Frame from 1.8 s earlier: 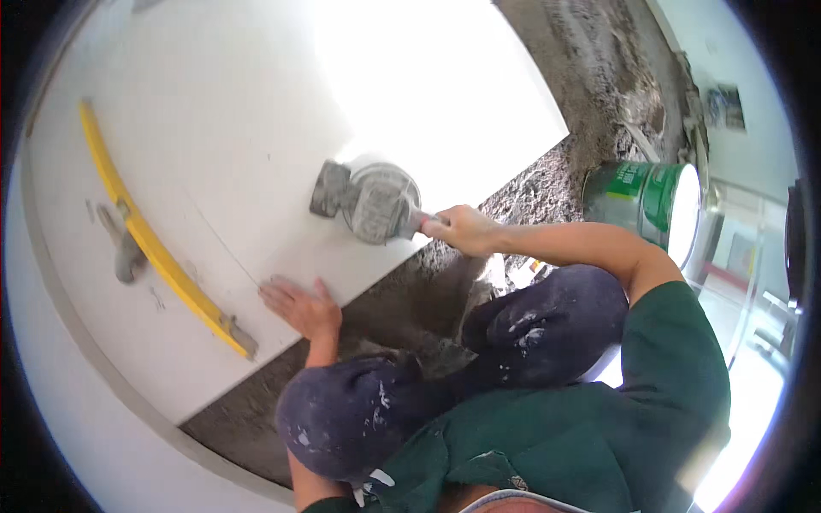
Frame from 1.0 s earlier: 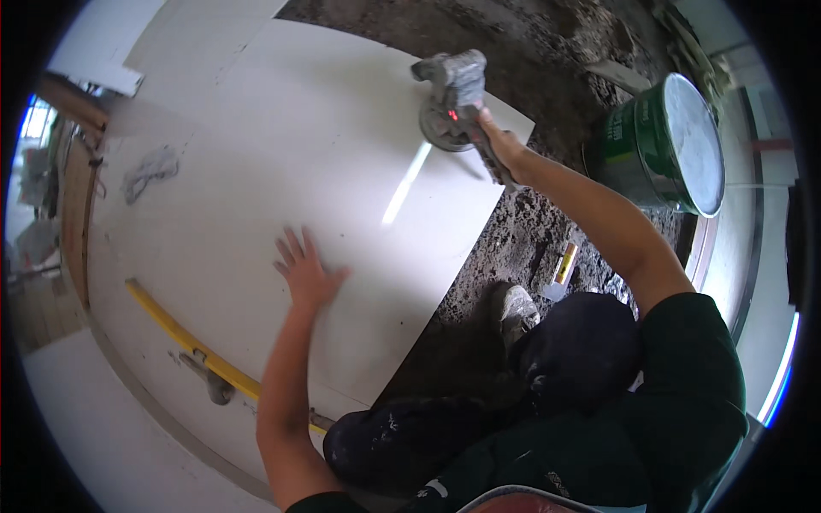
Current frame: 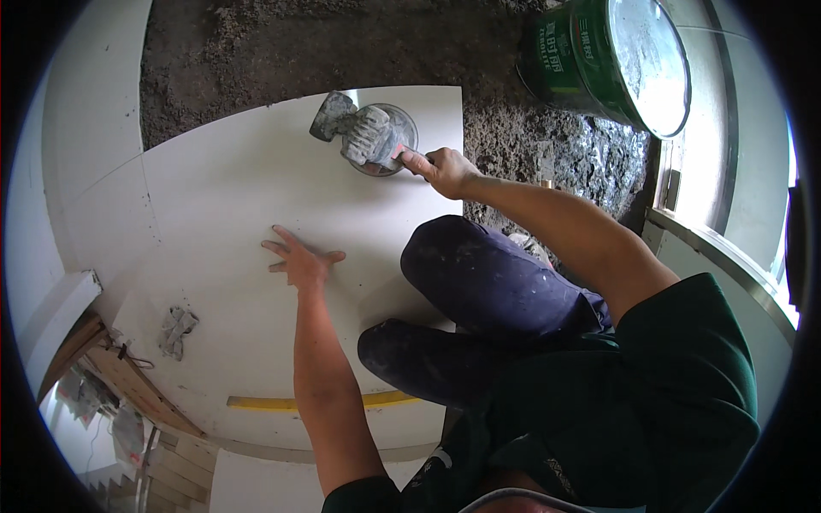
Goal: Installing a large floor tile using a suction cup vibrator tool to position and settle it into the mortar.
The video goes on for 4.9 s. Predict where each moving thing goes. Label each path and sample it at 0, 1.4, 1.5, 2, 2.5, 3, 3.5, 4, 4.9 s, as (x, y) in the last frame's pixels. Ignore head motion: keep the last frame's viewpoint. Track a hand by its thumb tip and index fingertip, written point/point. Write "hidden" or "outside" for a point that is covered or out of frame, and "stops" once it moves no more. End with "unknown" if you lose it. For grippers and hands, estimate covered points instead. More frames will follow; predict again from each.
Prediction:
gray suction cup tile vibrator: (373, 137) (386, 133) (387, 130) (388, 124) (405, 98) (226, 145) (182, 225) (186, 219) (193, 215)
left hand: (339, 257)/(273, 228) (348, 254)/(278, 228) (347, 257)/(280, 230) (349, 258)/(287, 225) (347, 254)/(288, 221) (339, 254)/(288, 220) (331, 239)/(289, 215) (333, 235)/(291, 212) (156, 235)/(153, 241)
right hand: (402, 156)/(419, 176) (417, 153)/(424, 176) (418, 152)/(427, 177) (416, 142)/(426, 176) (449, 141)/(456, 132) (280, 161)/(290, 153) (189, 221)/(224, 216) (194, 210)/(229, 208) (233, 212)/(240, 190)

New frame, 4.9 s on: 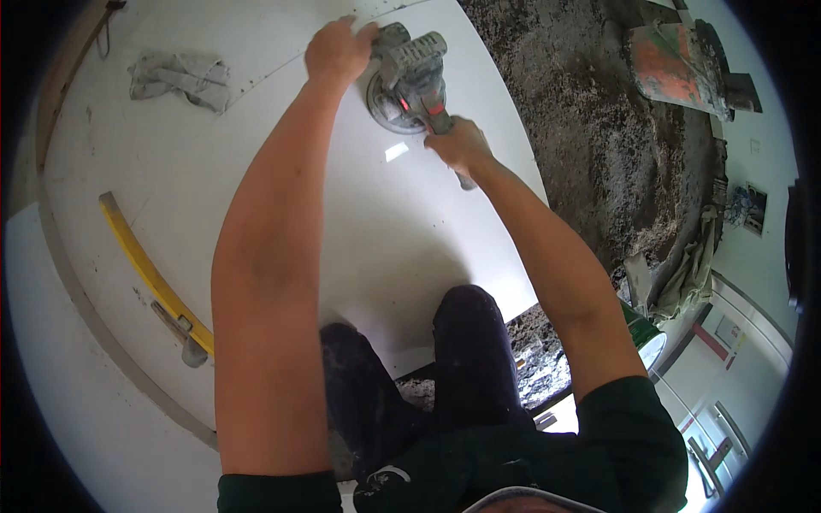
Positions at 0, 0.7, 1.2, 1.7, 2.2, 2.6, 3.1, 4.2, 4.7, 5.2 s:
gray suction cup tile vibrator: (409, 82) (414, 95) (410, 97) (410, 101) (414, 101) (407, 102) (408, 102) (408, 107) (403, 87) (467, 211)
left hand: (369, 26)/(346, 16) (412, 37)/(386, 53) (411, 40)/(386, 57) (411, 41)/(385, 57) (417, 43)/(388, 59) (413, 45)/(386, 62) (411, 46)/(383, 64) (412, 51)/(383, 65) (411, 35)/(379, 46) (477, 156)/(446, 157)
right hand: (429, 139)/(444, 137) (418, 142)/(438, 159) (432, 121)/(436, 161) (431, 124)/(436, 163) (434, 129)/(439, 164) (431, 132)/(439, 166) (428, 134)/(438, 168) (425, 140)/(437, 170) (417, 141)/(436, 155) (474, 269)/(476, 261)

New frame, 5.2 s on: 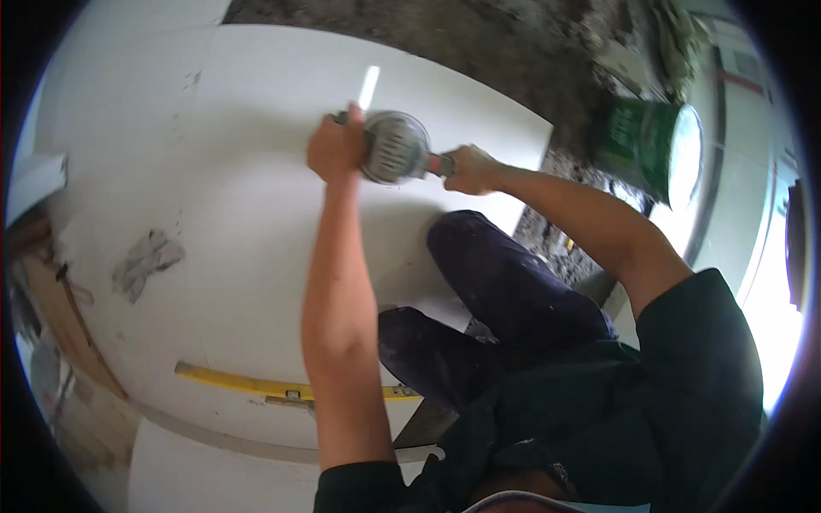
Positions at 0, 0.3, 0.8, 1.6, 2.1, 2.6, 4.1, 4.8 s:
gray suction cup tile vibrator: (393, 149) (453, 169) (447, 180) (448, 185) (449, 185) (449, 185) (489, 134) (279, 297)
left hand: (350, 106)/(337, 126) (434, 117)/(409, 134) (423, 128)/(402, 147) (427, 138)/(407, 150) (427, 139)/(408, 149) (428, 140)/(407, 148) (456, 101)/(441, 112) (241, 313)/(256, 313)
right hand: (445, 186)/(445, 175) (484, 213)/(487, 203) (470, 205)/(487, 216) (472, 213)/(487, 216) (473, 213)/(487, 216) (472, 213)/(486, 215) (502, 172)/(504, 169) (305, 298)/(309, 264)

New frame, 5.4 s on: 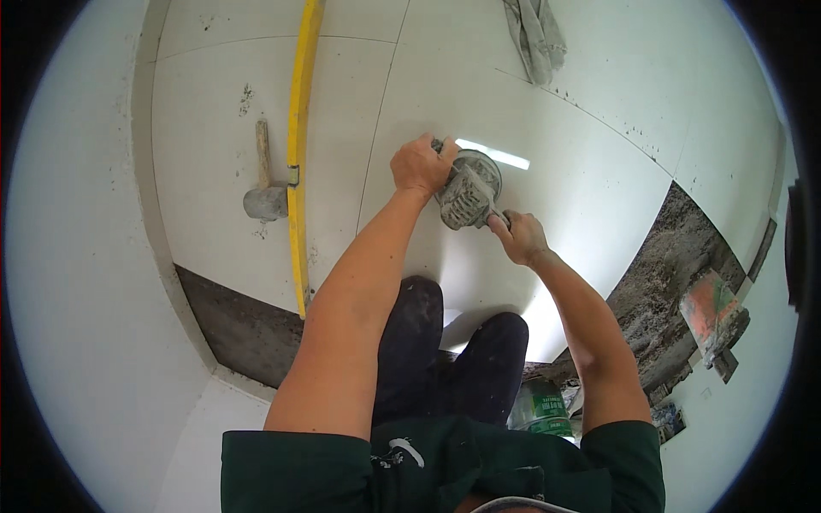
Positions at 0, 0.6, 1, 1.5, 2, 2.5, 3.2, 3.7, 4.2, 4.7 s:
gray suction cup tile vibrator: (468, 190) (469, 194) (470, 195) (467, 198) (464, 196) (467, 191) (466, 191) (492, 170) (515, 142) (413, 298)
left hand: (451, 140)/(433, 154) (451, 142)/(432, 156) (451, 144)/(433, 157) (449, 146)/(432, 158) (447, 144)/(427, 155) (449, 137)/(429, 146) (448, 139)/(430, 151) (464, 132)/(450, 136) (471, 115)/(460, 110) (371, 294)/(378, 299)
right hand: (488, 218)/(504, 229) (487, 222)/(505, 232) (487, 223)/(505, 233) (485, 226)/(504, 233) (483, 224)/(503, 233) (485, 217)/(504, 228) (486, 218)/(503, 228) (496, 212)/(511, 217) (505, 205)/(514, 209) (450, 303)/(452, 283)

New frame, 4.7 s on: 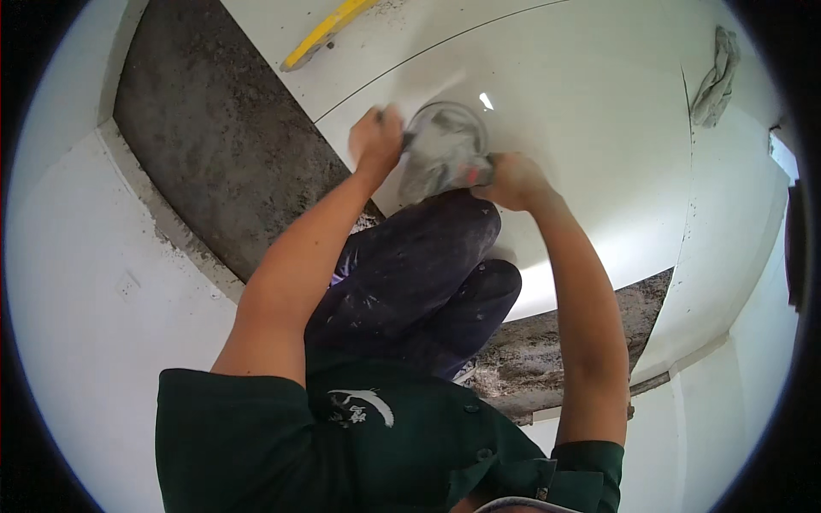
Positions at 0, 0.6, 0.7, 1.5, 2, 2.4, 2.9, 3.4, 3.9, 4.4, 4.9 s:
gray suction cup tile vibrator: (443, 151) (430, 164) (429, 165) (426, 165) (426, 165) (415, 164) (464, 132) (525, 135) (592, 254) (569, 280) (569, 264)
left hand: (400, 106)/(391, 121) (381, 134)/(375, 144) (379, 134)/(374, 144) (376, 133)/(374, 145) (374, 129)/(372, 146) (366, 128)/(366, 147) (459, 68)/(435, 68) (532, 69)/(500, 80) (641, 233)/(622, 212) (610, 279)/(602, 262) (610, 264)/(601, 246)
right hand: (484, 188)/(495, 171) (454, 186)/(493, 181) (454, 184)/(494, 182) (448, 183)/(493, 184) (454, 188)/(493, 184) (460, 193)/(482, 183) (472, 191)/(485, 177) (534, 193)/(544, 181) (554, 276)/(553, 279) (534, 280)/(529, 284) (529, 281)/(526, 274)

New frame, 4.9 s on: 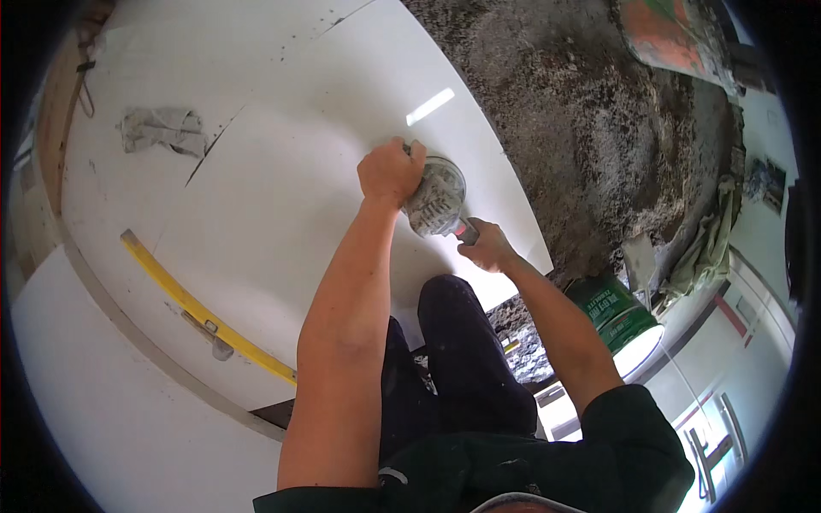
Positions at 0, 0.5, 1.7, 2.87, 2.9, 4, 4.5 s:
gray suction cup tile vibrator: (435, 199) (431, 204) (427, 208) stops
left hand: (416, 144)/(402, 156) (410, 148)/(394, 161) (410, 152)/(391, 164) stops
right hand: (459, 247)/(465, 233) (448, 236)/(464, 241) (447, 241)/(464, 243) (445, 243)/(460, 245) stops

